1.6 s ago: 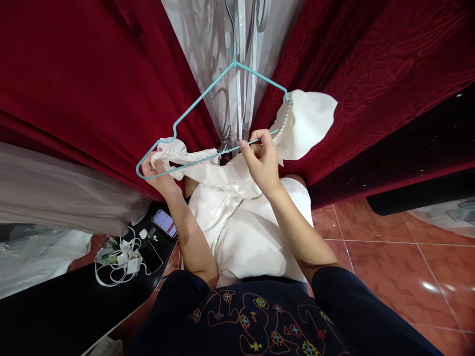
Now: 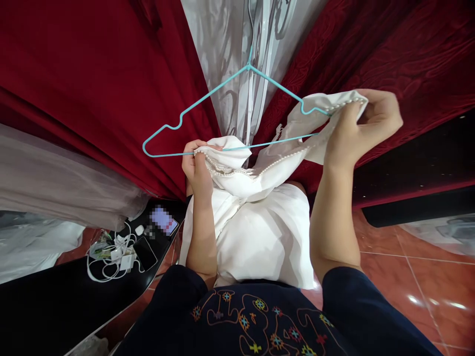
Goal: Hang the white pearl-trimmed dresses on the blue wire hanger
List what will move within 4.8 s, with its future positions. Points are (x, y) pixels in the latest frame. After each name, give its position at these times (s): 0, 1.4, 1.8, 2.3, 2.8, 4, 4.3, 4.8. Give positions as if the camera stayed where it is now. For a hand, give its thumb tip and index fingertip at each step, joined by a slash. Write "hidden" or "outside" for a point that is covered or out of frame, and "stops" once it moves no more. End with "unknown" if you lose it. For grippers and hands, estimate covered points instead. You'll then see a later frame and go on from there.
blue wire hanger: (242, 112) (254, 110) (254, 111) (255, 111) (255, 110) (243, 111) (244, 111) (252, 110)
white pearl-trimmed dress: (249, 201) (243, 211) (246, 209) (246, 207) (243, 207) (242, 204) (243, 203) (246, 202)
left hand: (200, 147)/(201, 147) (183, 157)/(181, 155) (158, 130)/(154, 127) (211, 140)/(211, 149) (205, 144)/(215, 155) (185, 134)/(200, 155) (187, 134)/(201, 153) (222, 146)/(232, 151)
right hand: (349, 100)/(342, 100) (268, 155)/(264, 143) (270, 154)/(264, 144) (272, 146)/(268, 145) (270, 148)/(266, 144) (303, 118)/(306, 101) (265, 142)/(259, 136) (252, 146)/(247, 146)

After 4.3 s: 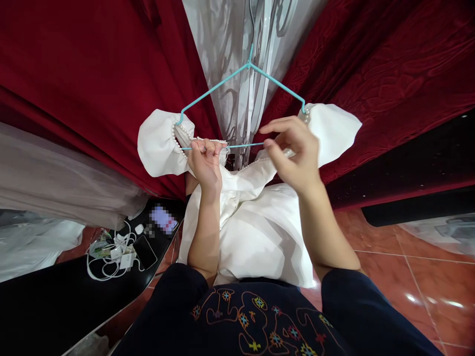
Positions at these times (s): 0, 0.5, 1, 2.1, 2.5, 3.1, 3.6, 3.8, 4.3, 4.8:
blue wire hanger: (245, 110) (253, 109) (253, 109) (250, 110) (249, 108) (243, 108) (243, 108) (243, 109) (250, 108) (257, 109)
left hand: (187, 133)/(201, 153) (222, 145)/(232, 150) (204, 149)/(185, 141) (205, 156)/(200, 155) (216, 151)/(215, 148) (212, 144)/(209, 151) (209, 148)/(205, 152) (207, 147)/(204, 151) (209, 146)/(206, 151) (213, 158)/(209, 156)
right hand: (265, 141)/(259, 136) (252, 145)/(248, 145) (250, 147)/(245, 148) (242, 145)/(244, 148) (242, 147)/(243, 150) (293, 119)/(321, 101) (333, 94)/(335, 94) (356, 108)/(357, 105) (270, 156)/(267, 146) (267, 150)/(263, 147)

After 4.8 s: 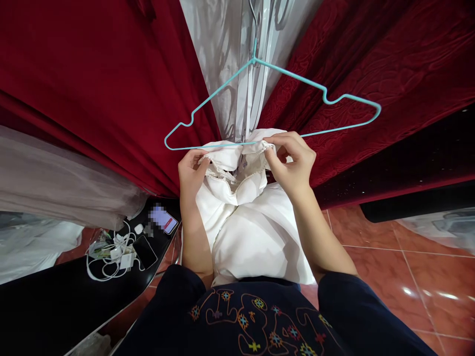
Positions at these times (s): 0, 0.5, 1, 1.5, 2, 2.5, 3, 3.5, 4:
blue wire hanger: (255, 106) (257, 106) (257, 106) (254, 105) (247, 106) (244, 106) (242, 106) (245, 105) (249, 107)
left hand: (211, 157)/(207, 155) (149, 130)/(140, 128) (198, 133)/(204, 134) (215, 142)/(224, 134) (205, 135)/(212, 141) (200, 133)/(209, 142) (202, 135)/(210, 142) (206, 137)/(215, 141) (192, 148)/(194, 146)
right hand: (266, 147)/(262, 145) (269, 146)/(265, 144) (268, 144)/(265, 144) (267, 148)/(262, 146) (338, 145)/(349, 146) (345, 99)/(356, 105) (326, 102)/(325, 105) (245, 148)/(248, 148) (254, 151)/(255, 145)

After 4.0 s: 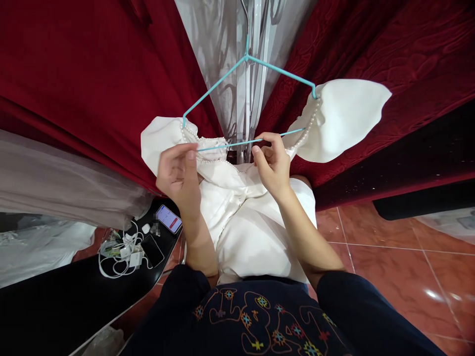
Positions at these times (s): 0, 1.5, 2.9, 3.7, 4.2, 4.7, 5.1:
left hand: (189, 149)/(192, 147) (197, 159)/(197, 156) (227, 156)/(228, 147) (225, 156)/(230, 151) (229, 156)/(233, 150) (228, 160)/(229, 147) (186, 160)/(179, 164)
right hand: (254, 150)/(255, 143) (252, 142)/(253, 147) (299, 125)/(316, 107) (366, 80)/(365, 84) (281, 146)/(281, 137) (272, 142)/(273, 139) (267, 141)/(275, 140)

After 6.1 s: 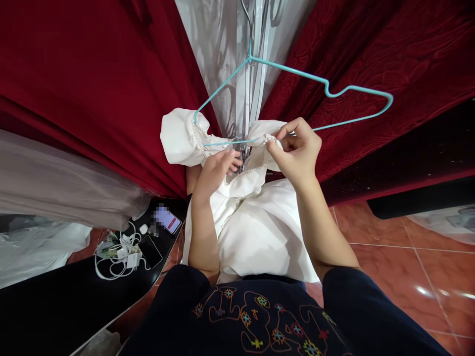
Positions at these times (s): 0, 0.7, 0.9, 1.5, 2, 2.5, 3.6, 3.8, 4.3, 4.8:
blue wire hanger: (254, 103) (243, 104) (242, 103) (240, 104) (242, 104) (246, 106) (247, 108) (248, 109) (245, 107) (248, 105)
left hand: (236, 148)/(241, 156) (213, 137)/(214, 146) (210, 138)/(211, 147) (208, 138)/(211, 147) (210, 139)/(213, 148) (212, 138)/(216, 148) (155, 125)/(155, 119) (131, 116)/(135, 123) (205, 167)/(211, 158) (220, 164)/(222, 152)
right hand: (263, 141)/(280, 143) (310, 148)/(315, 146) (349, 129)/(365, 127) (345, 108)/(360, 83) (308, 91)/(319, 77) (249, 145)/(253, 145) (249, 146)/(260, 150) (253, 146)/(264, 149) (248, 141)/(259, 146) (265, 138)/(269, 136)

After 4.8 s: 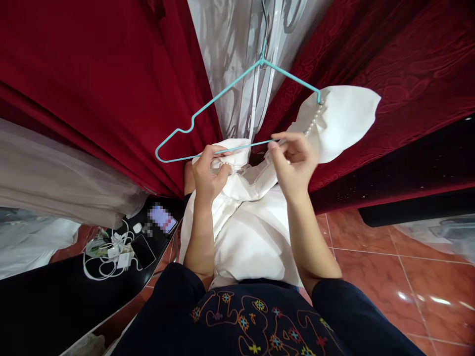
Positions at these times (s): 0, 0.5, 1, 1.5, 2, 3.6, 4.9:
left hand: (222, 165)/(225, 153) (218, 163)/(225, 157) (222, 158)/(225, 158) (221, 161)/(226, 154) (191, 166)/(184, 165) (209, 133)/(219, 156) (201, 131)/(212, 156)
right hand: (271, 141)/(274, 140) (336, 100)/(327, 95) (333, 135)/(332, 139) (276, 153)/(272, 145) (276, 149)/(274, 143) unknown

